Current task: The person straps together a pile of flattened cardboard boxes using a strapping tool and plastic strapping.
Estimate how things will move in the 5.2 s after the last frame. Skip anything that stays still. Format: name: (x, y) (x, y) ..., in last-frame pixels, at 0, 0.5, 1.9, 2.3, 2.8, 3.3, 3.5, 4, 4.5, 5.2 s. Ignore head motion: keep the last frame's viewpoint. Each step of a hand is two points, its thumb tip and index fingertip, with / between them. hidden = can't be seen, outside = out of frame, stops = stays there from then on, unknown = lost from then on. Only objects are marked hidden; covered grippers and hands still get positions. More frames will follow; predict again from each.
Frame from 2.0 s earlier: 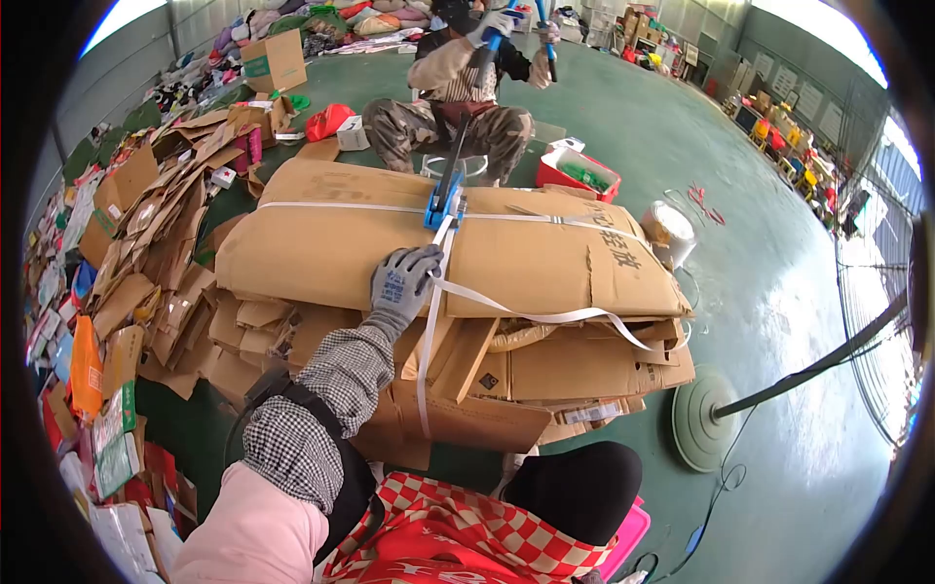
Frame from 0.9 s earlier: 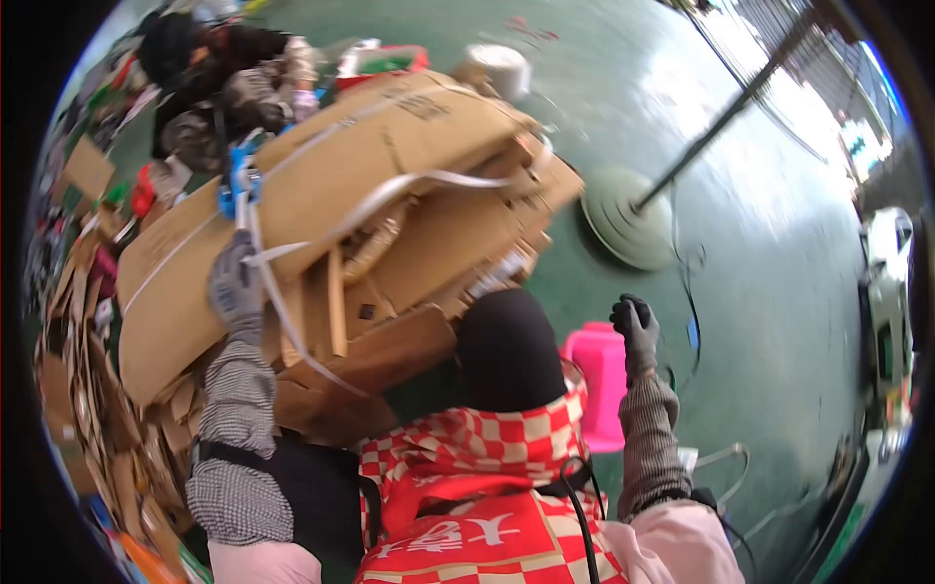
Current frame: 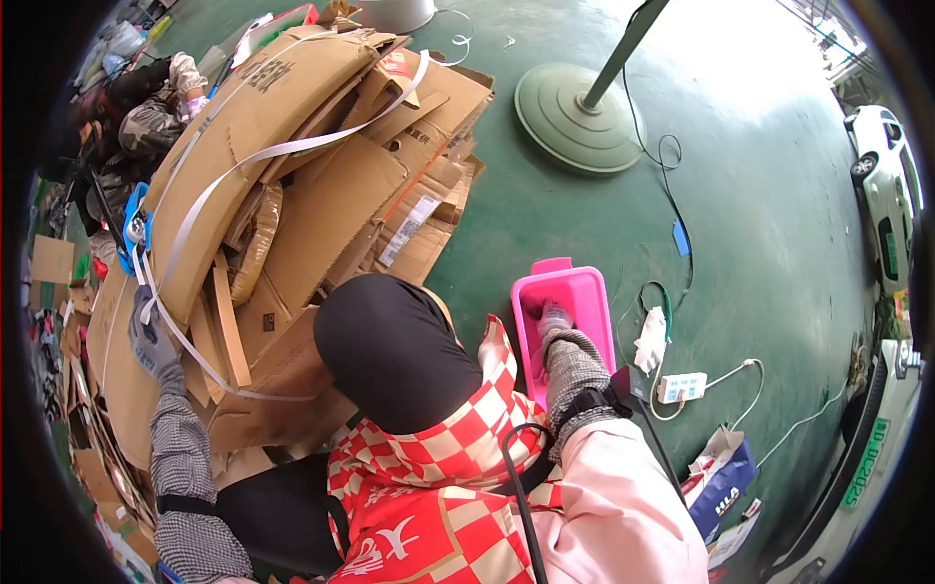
large metal scissors: (550, 358) (550, 358) (547, 341) (562, 356) (532, 225) (118, 185) (194, 151) (267, 138) (156, 135) (160, 138)
loose length of white plastic strapping: (270, 152) (270, 152) (270, 152) (270, 152) (270, 152) (224, 281) (230, 320) (200, 339) (198, 309) (195, 319)
left hand: (149, 309)/(142, 294) (150, 309)/(144, 294) (149, 310)/(140, 295) (147, 307)/(139, 294) (148, 318)/(143, 310) (148, 325)/(142, 313) (138, 322)/(137, 304) (151, 328)/(150, 309) (145, 323)/(143, 312) (156, 329)/(146, 317)
right hand: (542, 317)/(549, 296) (569, 309)/(557, 305) (529, 358)/(548, 359) (556, 360)/(559, 366) (491, 294)/(493, 256) (153, 241)/(166, 195) (223, 207)/(229, 168) (252, 211)/(271, 169) (144, 177)/(156, 146) (156, 163)/(173, 132)

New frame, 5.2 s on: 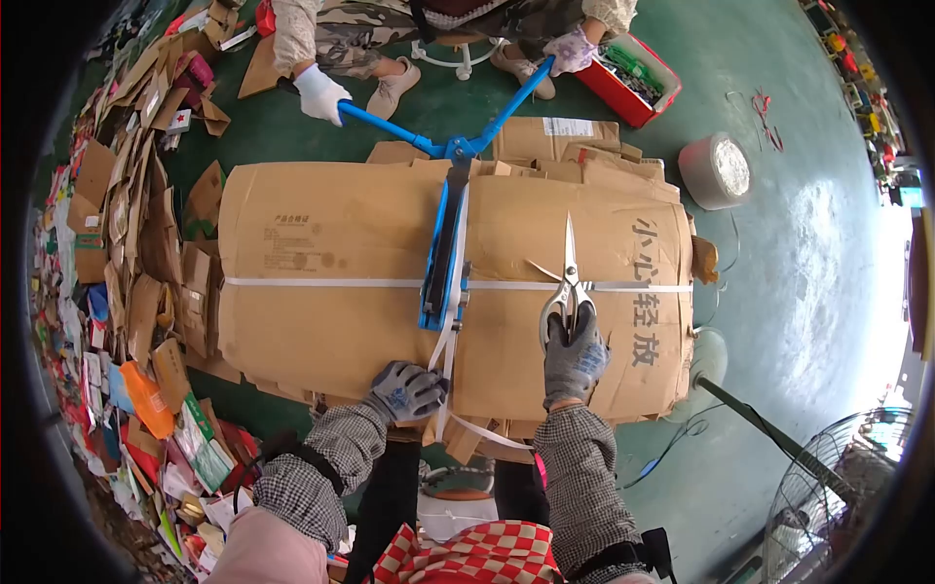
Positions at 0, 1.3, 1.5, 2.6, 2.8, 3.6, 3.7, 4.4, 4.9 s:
large metal scissors: (570, 280) (539, 288) (538, 287) (544, 284) (545, 282) (485, 194) (474, 180) (455, 123) (566, 182)
blue strap tensioner with black lever: (444, 263) (448, 257) (445, 260) (392, 208) (341, 152) stops
loose length of white plastic strapping: (482, 432) (476, 319) stops
left hand: (432, 403)/(433, 395) (494, 152)/(453, 174) (494, 166)/(465, 175) (368, 132)/(354, 127) (371, 240)/(341, 220) (383, 262)/(357, 236) stops
right hand: (554, 322)/(585, 308) (522, 317)/(560, 299) (522, 319)/(558, 301) (520, 317)/(560, 297) (524, 320)/(560, 298) (488, 204)/(498, 173) (475, 191)/(487, 164) (446, 136)/(454, 112) (556, 190)/(553, 151)

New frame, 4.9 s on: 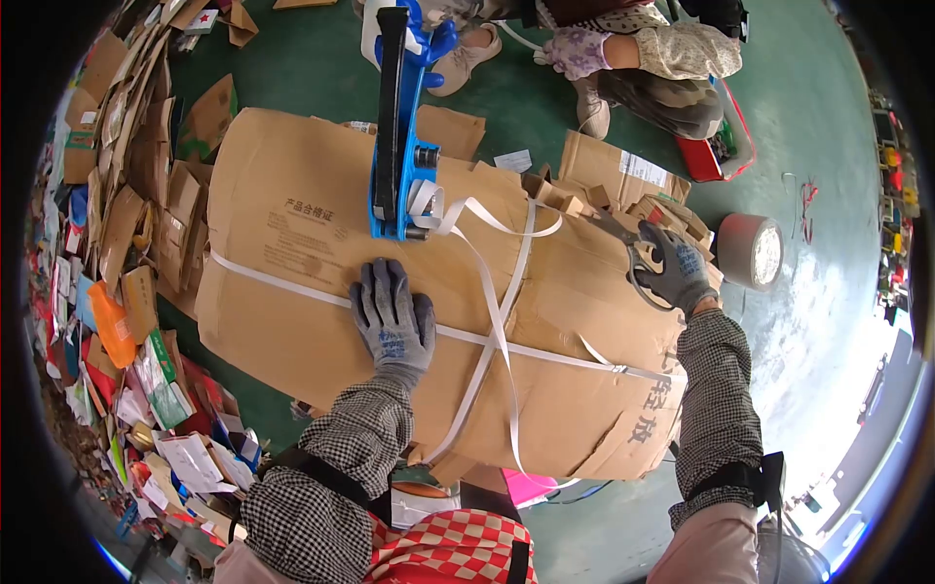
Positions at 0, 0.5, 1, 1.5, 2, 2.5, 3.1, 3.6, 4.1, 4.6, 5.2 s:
strapped bundle of flattened cardboard: (467, 318) (467, 318) (467, 318) (467, 318) (467, 318) (467, 318) (467, 318) (467, 318) (478, 315) (466, 318) (487, 323)
large metal scissors: (631, 241) (588, 228) (601, 421) (505, 507) (517, 487) (517, 487) (436, 480) hidden hidden hidden hidden
pink plastic bin: (530, 485) (530, 485) (530, 485) (530, 485) (530, 485) (530, 485) (443, 481) (432, 508) (399, 580) stops
wheeled stool with gray cushion: (424, 501) (424, 501) (424, 501) (424, 501) (433, 516) (310, 467) stops
left hand: (420, 301)/(395, 264) (420, 300)/(394, 263) (431, 302)/(409, 274) (425, 327)/(425, 296) (405, 314)/(405, 276) (423, 320)/(430, 291) (418, 313)/(430, 290) (378, 382)/(380, 359) (218, 270)/(228, 255) (228, 314)/(240, 300) (234, 321)/(255, 311)
right hand: (633, 269)/(645, 221) (600, 253)/(597, 216) (586, 453)/(624, 438) (501, 514)/(509, 516) (435, 500)/(449, 496) (439, 491)/(455, 501) (398, 483)/(405, 483) (510, 479)/(527, 487) (525, 435)/(534, 471) (538, 434)/(548, 469) (543, 433)/(555, 470)

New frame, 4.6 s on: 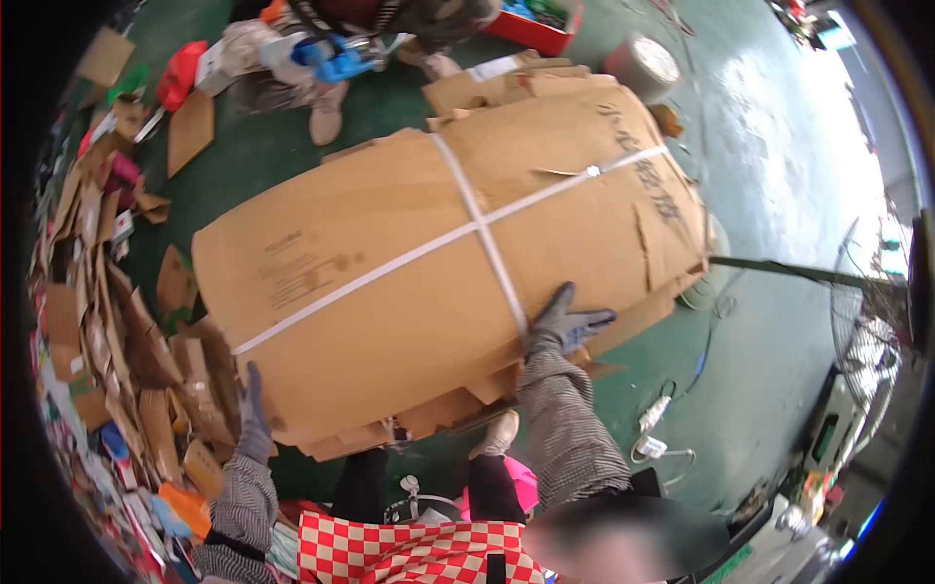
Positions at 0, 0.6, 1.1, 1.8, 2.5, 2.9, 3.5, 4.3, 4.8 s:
strapped bundle of flattened cardboard: (453, 263) (470, 253) (465, 259) (471, 276) (459, 283) (469, 286) (475, 320) (478, 310) (471, 316)
loose length of white plastic strapping: (521, 228) (521, 228) (521, 228) (521, 228) (521, 228) (521, 228) (521, 228) (718, 372) (736, 383)
left hand: (249, 367)/(259, 362) (252, 362)/(271, 356) (251, 366)/(270, 358) (252, 373)/(258, 361) (246, 382)/(245, 365) (253, 383)/(259, 375) (231, 368)/(232, 356) (228, 372)/(227, 363) (222, 372)/(220, 360)
right hand: (569, 284)/(613, 317) (571, 279)/(619, 312) (572, 277)/(618, 309) (576, 280)/(622, 305) (598, 294)/(608, 293) (595, 329)/(603, 326) (567, 413)/(577, 411) (689, 439)/(699, 439) (742, 449)/(745, 452)

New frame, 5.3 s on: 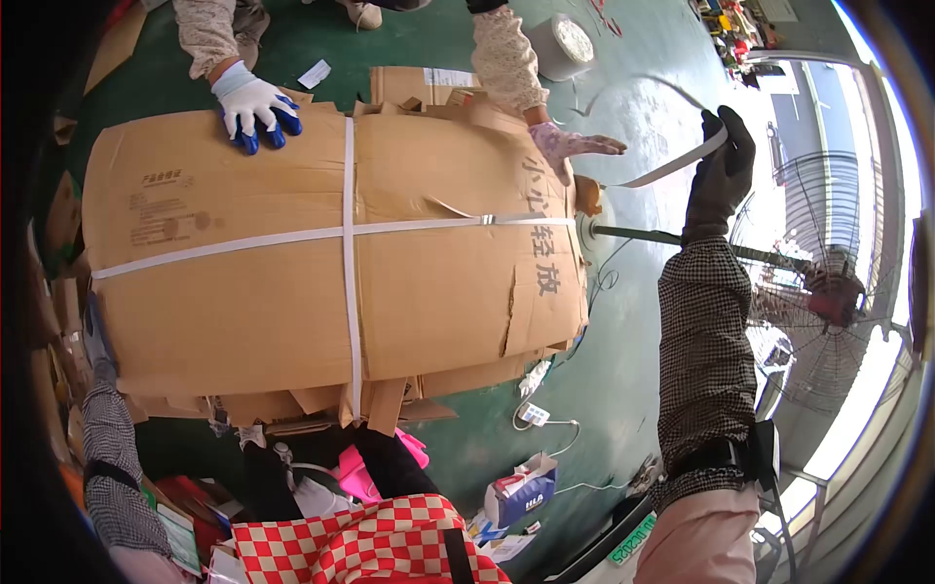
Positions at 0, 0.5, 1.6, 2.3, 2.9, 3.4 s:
strapped bundle of flattened cardboard: (343, 255) (333, 252) (354, 246) (422, 168) (439, 129) (435, 95)
loose length of white plastic strapping: (679, 161) (488, 114) hidden hidden hidden hidden
left hand: (95, 304)/(93, 294) (98, 304)/(98, 297) (100, 330)/(116, 322) (203, 287)/(212, 274) (228, 190)/(203, 188) (256, 99)/(229, 106)
right hand: (714, 138)/(724, 121) (448, 319)/(472, 295) (504, 296)/(536, 308) (580, 169)/(603, 175) (452, 195)/(499, 190) (439, 138)/(482, 140)

